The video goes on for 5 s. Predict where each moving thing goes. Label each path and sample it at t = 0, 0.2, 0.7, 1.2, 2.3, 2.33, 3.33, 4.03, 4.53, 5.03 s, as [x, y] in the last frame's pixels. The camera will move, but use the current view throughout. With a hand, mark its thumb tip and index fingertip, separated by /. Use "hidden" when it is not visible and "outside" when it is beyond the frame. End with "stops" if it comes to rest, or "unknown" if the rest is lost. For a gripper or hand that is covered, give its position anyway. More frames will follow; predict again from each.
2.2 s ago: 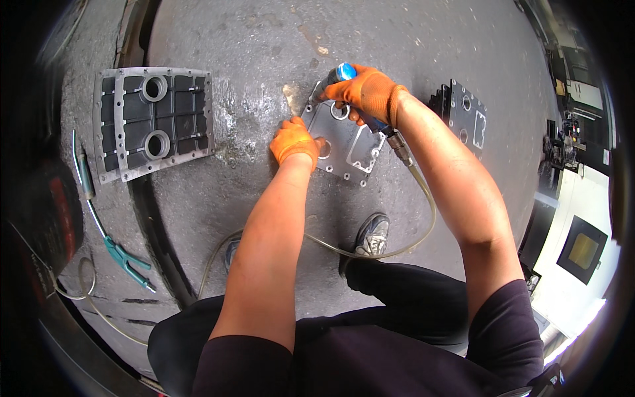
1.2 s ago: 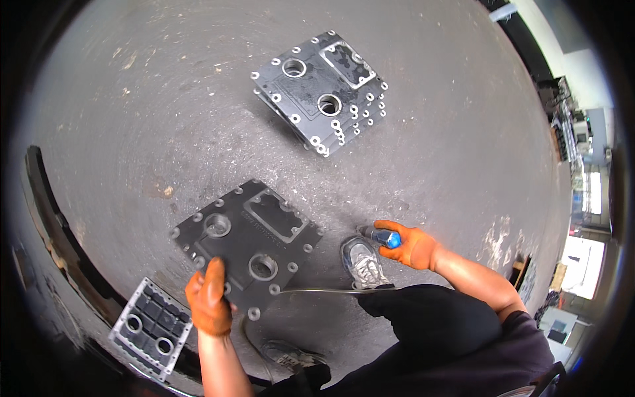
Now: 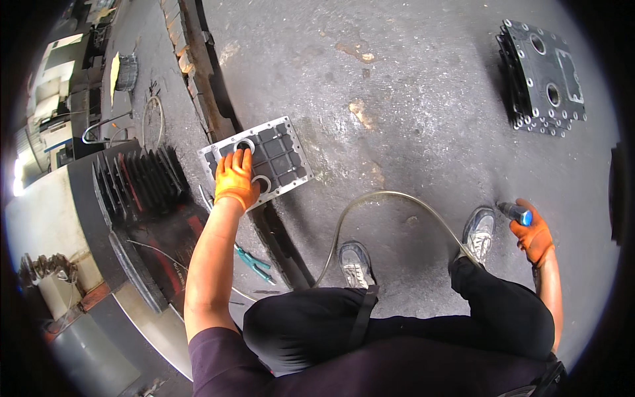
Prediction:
blue pneumatic drill with air hose: [517, 213] [514, 214] [511, 217] [523, 174] [497, 90] [494, 89] [496, 112] [498, 122] [499, 133] [494, 136]
gray metal cover plate with two round holes: [260, 163] [259, 163] [348, 140] [427, 140] hidden hidden hidden [425, 140] stops
left hand: [254, 183]/[246, 150] [256, 172]/[253, 140] [324, 159]/[344, 118] [416, 169]/[416, 122] unknown
right hand: [514, 226]/[518, 202] [509, 226]/[516, 204] [505, 231]/[512, 204] [514, 191]/[518, 158] [489, 101]/[488, 94] [488, 102]/[487, 94] [487, 127]/[486, 108] [487, 133]/[490, 118] [489, 144]/[489, 125] [485, 150]/[486, 131]

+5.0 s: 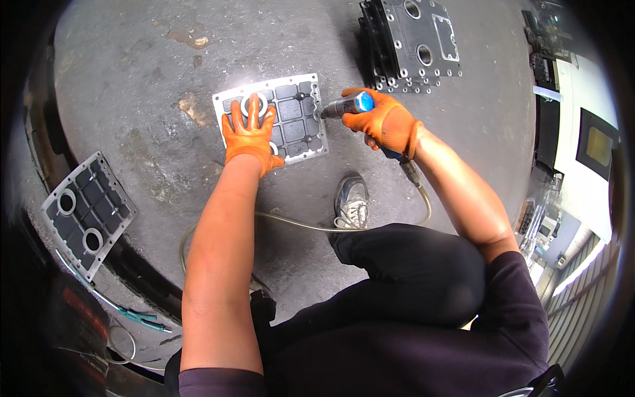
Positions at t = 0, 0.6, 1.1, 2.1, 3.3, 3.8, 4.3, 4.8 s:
blue pneumatic drill with air hose: [355, 104] [367, 132] [368, 129] [358, 137] [357, 154] [365, 168] [356, 150] [335, 116]
gray metal cover plate with two round holes: [273, 122] [273, 121] [273, 122] [272, 121] [271, 120] [273, 124] [249, 122] [249, 122]
left hand: [280, 164]/[269, 110] [277, 161]/[269, 106] [279, 163]/[270, 108] [280, 162]/[270, 108] [277, 160]/[269, 109] [263, 141]/[270, 105] [256, 149]/[237, 120] [263, 149]/[243, 121]
right hand: [346, 122]/[344, 101] [358, 148]/[355, 123] [358, 143]/[356, 120] [352, 156]/[349, 130] [352, 174]/[347, 144] [359, 187]/[352, 156] [350, 171]/[342, 137] [329, 134]/[322, 106]

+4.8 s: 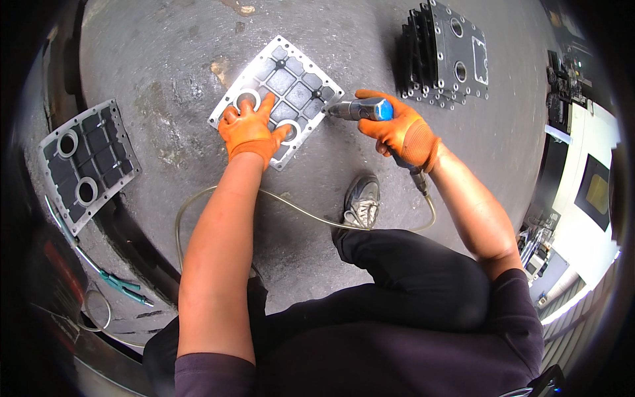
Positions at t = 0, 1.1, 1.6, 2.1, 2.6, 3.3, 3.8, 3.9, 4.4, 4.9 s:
blue pneumatic drill with air hose: [369, 110] [355, 126] [345, 133] [333, 157] [324, 175] [317, 186] [305, 190] [307, 183] [294, 182] [284, 174]
left hand: [286, 130]/[270, 98] [287, 127]/[270, 95] [287, 128]/[272, 98] [289, 127]/[272, 97] [288, 125]/[273, 96] [290, 126]/[274, 96] [243, 116]/[246, 89] [237, 120]/[238, 96] [228, 120]/[221, 112] [230, 118]/[221, 114]
right hand: [362, 126]/[357, 98] [345, 145]/[341, 118] [338, 155]/[333, 120] [330, 174]/[319, 139] [330, 188]/[308, 158] [318, 198]/[292, 169] [310, 203]/[285, 174] [310, 203]/[288, 168] [297, 198]/[274, 162] [291, 195]/[268, 157]

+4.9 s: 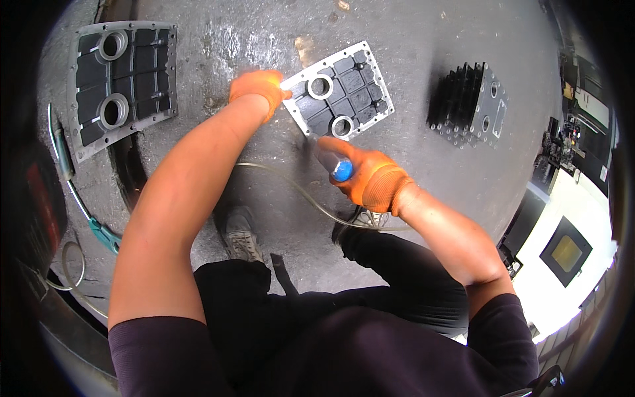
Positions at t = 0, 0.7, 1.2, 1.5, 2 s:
blue pneumatic drill with air hose: [336, 165] [332, 177] [336, 149] [331, 130] [318, 130]
right hand: [338, 185]/[324, 144] [339, 189]/[319, 151] [327, 169]/[327, 132] [319, 151]/[321, 112] [313, 149]/[309, 112]

